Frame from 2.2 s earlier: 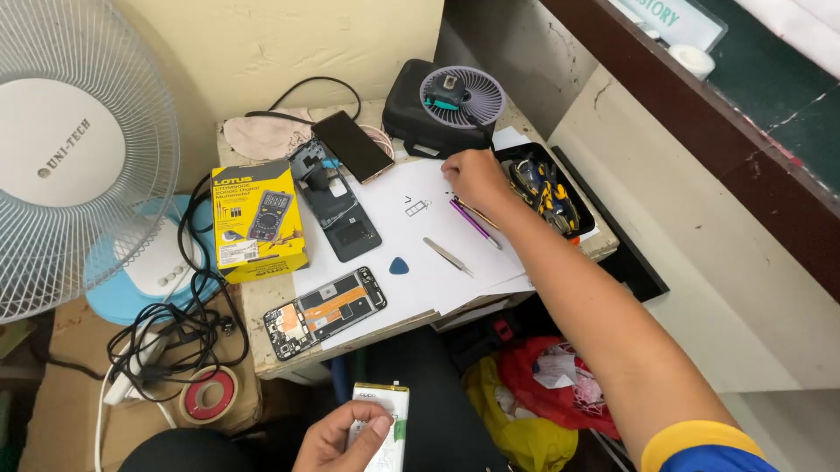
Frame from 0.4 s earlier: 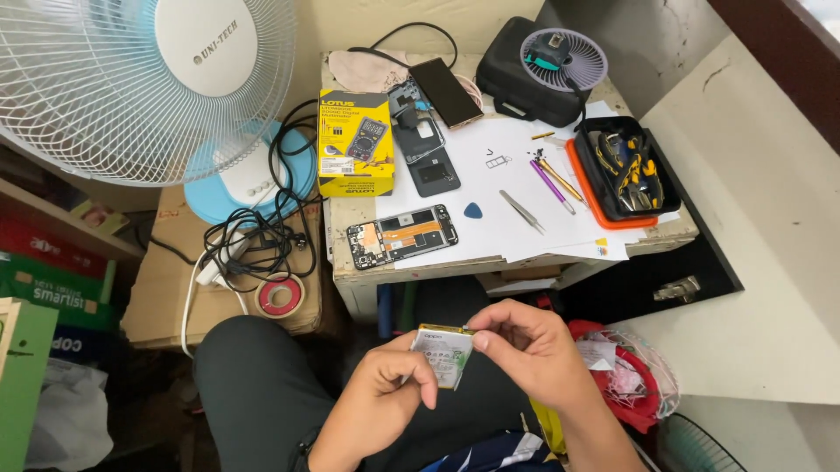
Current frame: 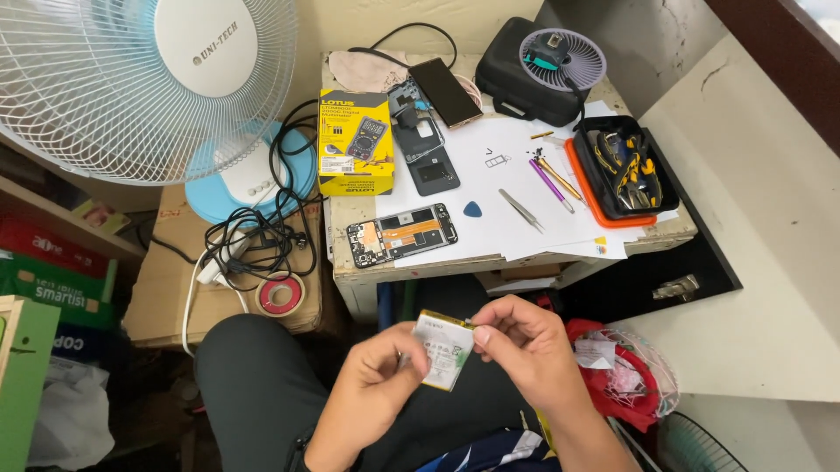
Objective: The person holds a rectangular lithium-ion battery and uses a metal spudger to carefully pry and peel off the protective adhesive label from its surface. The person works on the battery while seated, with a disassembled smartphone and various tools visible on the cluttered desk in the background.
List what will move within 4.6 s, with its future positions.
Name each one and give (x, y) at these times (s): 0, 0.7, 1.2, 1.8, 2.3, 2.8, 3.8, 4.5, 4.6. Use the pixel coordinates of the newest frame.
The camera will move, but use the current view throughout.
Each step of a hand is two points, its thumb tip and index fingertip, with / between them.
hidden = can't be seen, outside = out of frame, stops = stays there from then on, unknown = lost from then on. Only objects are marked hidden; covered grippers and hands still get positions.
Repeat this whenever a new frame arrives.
left hand: (427, 363)/(425, 370) (427, 347)/(431, 320) (435, 355)/(443, 328) (429, 345)/(433, 316) (423, 339)/(426, 308) (423, 337)/(426, 309) (413, 319)/(435, 315) (405, 329)/(442, 311) (407, 332)/(446, 311)
right hand: (476, 333)/(472, 331) (470, 329)/(459, 314) (453, 337)/(438, 323) (465, 328)/(452, 304) (468, 332)/(454, 309) (470, 327)/(464, 302) (459, 329)/(460, 305) (473, 334)/(473, 323) (476, 330)/(475, 320)

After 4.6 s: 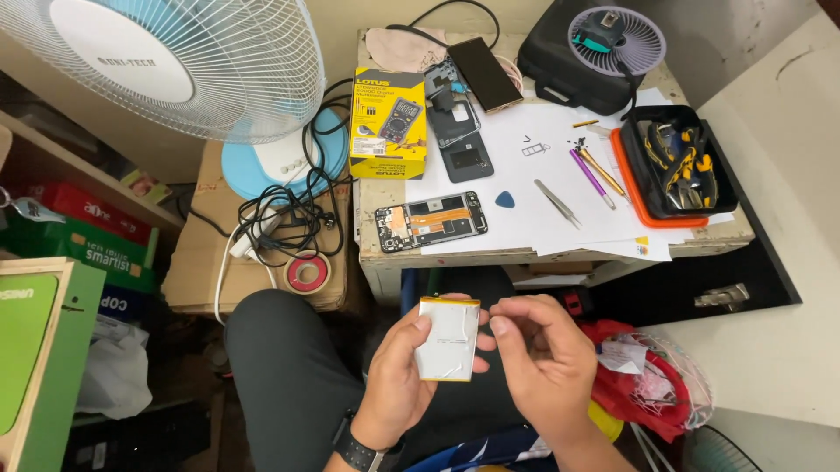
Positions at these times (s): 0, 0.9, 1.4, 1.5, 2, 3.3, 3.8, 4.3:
white rectangular phone battery: (448, 338) (449, 342) (452, 344) (451, 345) (446, 340) (467, 351) (467, 355) (473, 393)
silver metal tweezers: (556, 202) (556, 202) (556, 202) (556, 202) (556, 202) (561, 204) (558, 231) (526, 412)
left hand: (429, 317)/(469, 299) (432, 323)/(470, 308) (441, 329)/(476, 320) (436, 328)/(465, 333) (398, 301)/(466, 306) (466, 319)/(491, 323) (463, 325)/(485, 314) (472, 360)/(499, 347)
right hand: (500, 321)/(500, 311) (477, 323)/(477, 312) (471, 319)/(469, 315) (473, 325)/(466, 319) (459, 329)/(449, 327) (580, 220)/(576, 204) (563, 243)/(572, 212) (497, 400)/(511, 403)

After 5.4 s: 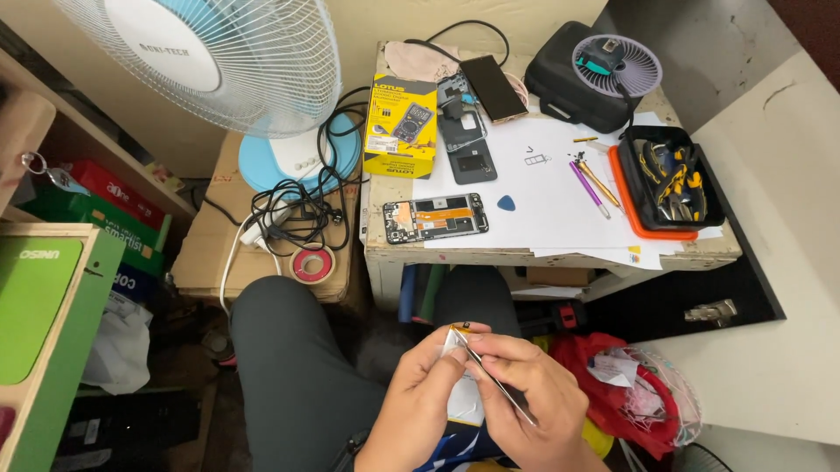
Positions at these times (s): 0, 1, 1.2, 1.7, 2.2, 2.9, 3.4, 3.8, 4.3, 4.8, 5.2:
white rectangular phone battery: (463, 380) (463, 376) (463, 375) (464, 373) (463, 391) (464, 413) (464, 413) (464, 414) (464, 415) (466, 415) (469, 411)
silver metal tweezers: (496, 380) (494, 376) (493, 374) (497, 374) (551, 313) (506, 316) (509, 319) (510, 323) (509, 324) (512, 323) (516, 322)
left hand: (462, 351)/(490, 335) (465, 349)/(489, 331) (463, 349)/(486, 325) (466, 348)/(487, 321) (466, 360)/(481, 362) (474, 388)/(490, 406) (469, 387)/(475, 413) (471, 388)/(463, 413) (471, 390)/(479, 413) (473, 392)/(478, 413) (475, 383)/(462, 411)
right hand: (471, 365)/(485, 368) (475, 362)/(488, 366) (476, 362)/(484, 365) (477, 365)/(489, 367) (537, 327)/(533, 308) (501, 328)/(490, 318) (504, 335)/(491, 321) (503, 340)/(491, 327) (502, 340)/(491, 330) (506, 338)/(497, 330) (510, 336)/(501, 325)

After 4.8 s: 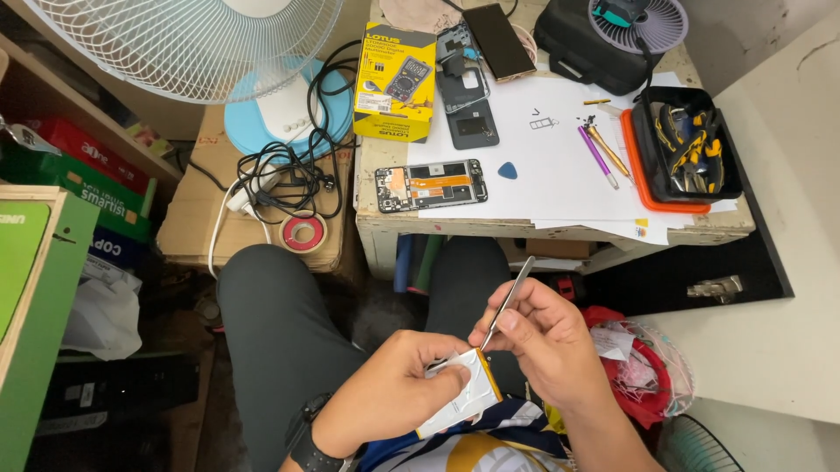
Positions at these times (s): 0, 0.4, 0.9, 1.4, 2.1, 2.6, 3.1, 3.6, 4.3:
white rectangular phone battery: (457, 392) (460, 389) (461, 384) (457, 379) (438, 343) (439, 340) (439, 341) (440, 341) (426, 344)
silver metal tweezers: (508, 302) (511, 300) (515, 300) (512, 295) (549, 310) (543, 318) (542, 320) (543, 322) (552, 317)
left hand: (465, 369)/(469, 391) (467, 360)/(452, 389) (468, 360)/(462, 385) (467, 350)/(482, 363) (435, 313)/(455, 302) (436, 314)/(456, 304) (435, 311)/(457, 301) (435, 314)/(456, 299) (425, 312)/(443, 283)
right hand: (501, 315)/(492, 306) (505, 313)/(496, 301) (508, 311)/(499, 301) (502, 305)/(497, 294) (524, 320)/(533, 298) (515, 322)/(529, 312) (511, 322)/(527, 314) (514, 323)/(531, 315) (533, 320)/(523, 318)

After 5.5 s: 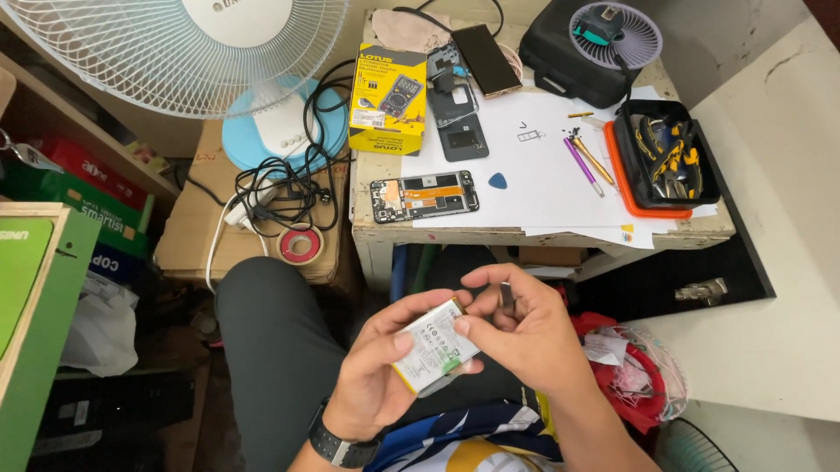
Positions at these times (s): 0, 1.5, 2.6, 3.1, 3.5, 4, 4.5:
silver metal tweezers: (507, 296) (524, 369) (512, 345) (506, 352) (498, 353) (499, 351) (501, 342)
left hand: (411, 338)/(447, 298) (416, 327)/(428, 292) (432, 338)/(446, 304) (432, 334)/(445, 301) (439, 336)/(448, 301) stops
right hand: (460, 323)/(465, 287) (489, 357)/(497, 348) (474, 337)/(477, 326) (471, 338)/(481, 328) (465, 335)/(475, 329) (465, 331)/(475, 327) (469, 329)/(479, 321)

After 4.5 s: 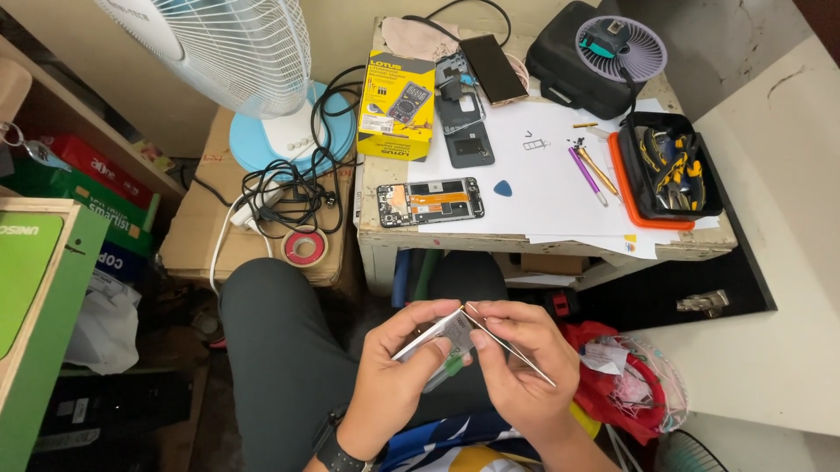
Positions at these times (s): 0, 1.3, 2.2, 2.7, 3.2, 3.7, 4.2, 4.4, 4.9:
white rectangular phone battery: (434, 349) (450, 335) (452, 339) (448, 340) (445, 345) (446, 339) (447, 344) (448, 345) (454, 349)
silver metal tweezers: (509, 347) (496, 353) (509, 351) (509, 347) (509, 342) (492, 360) (489, 361) (492, 363) (516, 348)
left hand: (447, 340)/(461, 309) (453, 343)/(464, 297) (455, 348)/(463, 301) (449, 354)/(463, 304) (441, 357)/(462, 308) (451, 353)/(459, 303) stops
right hand: (477, 334)/(488, 326) (478, 330)/(477, 320) (483, 322)/(488, 324) (481, 329)/(489, 326) (480, 329)/(486, 324) (474, 339)/(472, 327) (477, 345)/(471, 334) (479, 346)/(474, 332) (487, 332)/(491, 326)

